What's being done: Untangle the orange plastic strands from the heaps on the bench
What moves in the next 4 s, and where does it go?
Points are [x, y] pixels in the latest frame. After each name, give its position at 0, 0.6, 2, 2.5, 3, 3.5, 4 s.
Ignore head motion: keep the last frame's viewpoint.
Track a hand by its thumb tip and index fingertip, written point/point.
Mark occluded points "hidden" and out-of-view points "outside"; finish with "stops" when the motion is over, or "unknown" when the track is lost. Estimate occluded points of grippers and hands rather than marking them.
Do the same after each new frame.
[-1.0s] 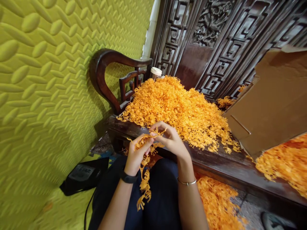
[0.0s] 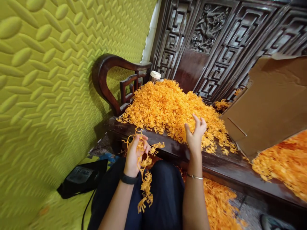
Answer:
tangled orange plastic strand: [145, 163] [145, 161] [142, 160] [144, 159] [143, 163] [138, 163] [141, 164]
left hand: [140, 136]/[147, 141] [139, 132]/[150, 131] [129, 132]/[131, 140] [137, 133]/[143, 133] [137, 134]/[139, 136] [128, 134]/[128, 134] [134, 132]/[140, 134]
right hand: [189, 123]/[194, 116] [143, 145]/[140, 139] [146, 145]/[144, 147] [161, 138]/[158, 138] [140, 147]/[141, 151] [154, 148]/[152, 148] [167, 135]/[170, 121]

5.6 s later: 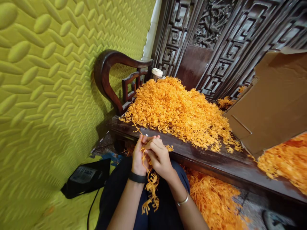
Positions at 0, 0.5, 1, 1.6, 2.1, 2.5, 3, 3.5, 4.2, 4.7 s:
tangled orange plastic strand: [150, 171] [144, 170] [145, 170] [155, 166] [153, 161] [153, 157] [152, 153] [148, 168] [147, 158] [147, 167]
left hand: [144, 134]/[144, 144] [137, 133]/[142, 139] [135, 134]/[143, 133] [169, 154]/[168, 152] [155, 138]/[159, 141] [148, 134]/[152, 138] [147, 135]/[150, 137] [151, 138]/[150, 145] [140, 134]/[143, 138] [150, 136]/[151, 144]
right hand: [147, 148]/[146, 155] [186, 133]/[184, 129] [158, 157]/[157, 145] [163, 148]/[161, 145] [196, 128]/[200, 119] [182, 128]/[182, 123] [162, 143]/[162, 145] [186, 131]/[186, 134] [157, 143]/[157, 144] [161, 140]/[162, 142]

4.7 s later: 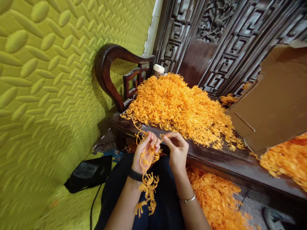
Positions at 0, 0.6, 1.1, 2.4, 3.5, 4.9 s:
tangled orange plastic strand: [149, 163] [151, 154] [146, 161] [142, 161] [140, 174] [149, 174]
left hand: [152, 132]/[153, 140] [140, 132]/[146, 133] [136, 132]/[139, 137] [129, 133]/[130, 137] [134, 133]/[135, 138] [140, 135]/[141, 143]
right hand: [162, 137]/[163, 138] [174, 127]/[178, 121] [153, 140]/[154, 142] [146, 149]/[147, 148] [179, 126]/[186, 116] [160, 142]/[160, 146]

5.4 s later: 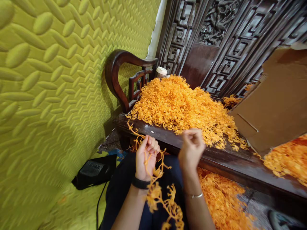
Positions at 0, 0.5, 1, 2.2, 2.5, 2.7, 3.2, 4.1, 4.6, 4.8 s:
tangled orange plastic strand: [156, 176] [150, 171] [148, 165] [151, 155] [151, 154] [153, 157] [151, 160] [144, 146] [148, 144] [155, 145]
left hand: [147, 136]/[148, 146] [138, 138]/[144, 137] [132, 137]/[140, 133] [148, 140]/[150, 142] [157, 144]/[155, 142] [160, 145]/[158, 145] [160, 145]/[153, 152] [156, 144]/[151, 133] [158, 144]/[156, 136] [177, 160]/[167, 140]
right hand: [187, 130]/[186, 135] [180, 127]/[184, 119] [149, 163]/[157, 167] [163, 144]/[166, 146] [165, 142]/[165, 140] [168, 139]/[166, 141] [201, 126]/[200, 131] [164, 151]/[163, 150] [165, 153]/[165, 153] [171, 147]/[173, 150]

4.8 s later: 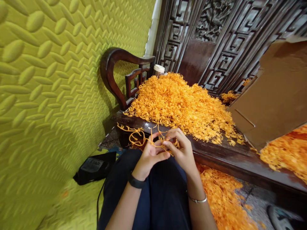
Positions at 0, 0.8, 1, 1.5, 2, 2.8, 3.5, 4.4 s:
tangled orange plastic strand: [150, 139] [167, 142] [163, 144] [135, 134] [141, 136] [132, 136] [124, 136] [129, 135]
left hand: [170, 153]/[163, 134] [177, 141]/[175, 144] [171, 148]/[169, 149] [145, 136]/[144, 134] [150, 139]/[150, 136] [144, 139]/[145, 140] [140, 136]/[139, 133] [141, 140]/[142, 140]
right hand: [165, 141]/[167, 143] [189, 128]/[189, 132] [264, 114]/[266, 121] [177, 119]/[174, 119] [159, 123]/[160, 125] [210, 103]/[208, 103] [148, 143]/[150, 145] [184, 119]/[189, 117]

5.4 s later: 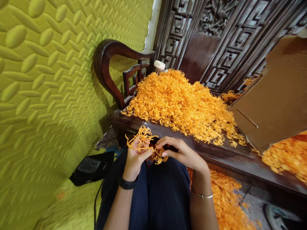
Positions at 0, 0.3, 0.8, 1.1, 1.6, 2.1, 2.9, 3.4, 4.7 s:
tangled orange plastic strand: [145, 142] [159, 148] [157, 164] [147, 165] [152, 149] [156, 152] [146, 147] [135, 141] [146, 142]
left hand: [154, 148]/[147, 143] [168, 162]/[160, 147] [165, 154]/[159, 160] [158, 150]/[152, 158] [150, 141]/[149, 142] [157, 146]/[154, 154] [148, 145]/[147, 155] [140, 142]/[142, 145] [152, 143]/[152, 148]
right hand: [160, 154]/[157, 151] [159, 150]/[164, 148] [166, 152]/[166, 152] [179, 131]/[178, 135] [176, 124]/[173, 119] [162, 136]/[162, 135] [225, 115]/[229, 117] [160, 135]/[156, 127] [154, 150]/[154, 144]

